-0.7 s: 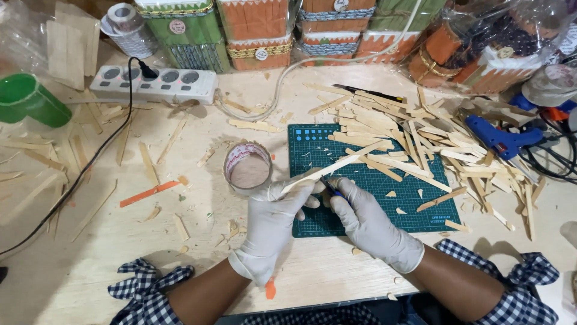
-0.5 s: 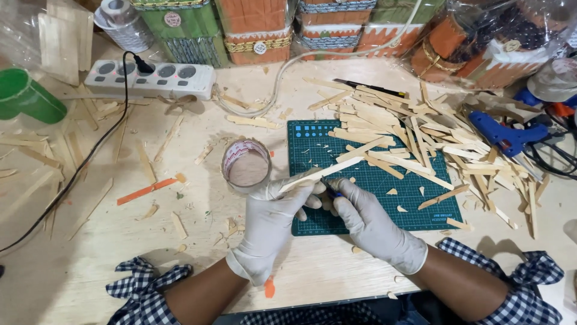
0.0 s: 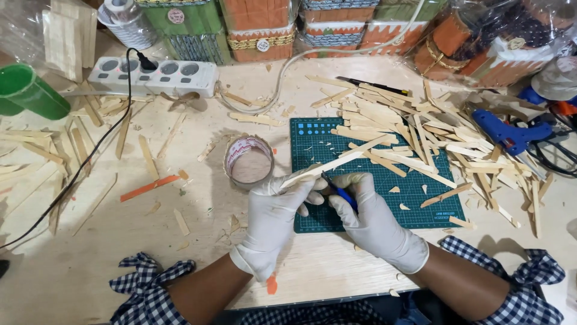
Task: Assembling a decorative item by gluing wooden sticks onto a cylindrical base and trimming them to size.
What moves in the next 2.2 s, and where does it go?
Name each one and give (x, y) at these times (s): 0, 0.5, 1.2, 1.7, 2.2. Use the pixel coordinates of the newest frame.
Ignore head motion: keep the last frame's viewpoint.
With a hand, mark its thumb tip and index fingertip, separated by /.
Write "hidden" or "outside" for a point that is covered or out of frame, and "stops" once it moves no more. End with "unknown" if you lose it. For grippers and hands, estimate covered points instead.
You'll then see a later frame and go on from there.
flat wooden stick: (323, 169) (322, 169) (323, 173) (324, 169) (300, 157)
left hand: (314, 173)/(322, 174) (315, 176)/(318, 174) (315, 185)/(322, 176) (316, 179)/(318, 174) (290, 164)/(294, 162)
right hand: (337, 194)/(342, 183) (337, 193)/(341, 184) (335, 194)/(331, 192) (332, 190)/(330, 187) (322, 205)/(318, 191)

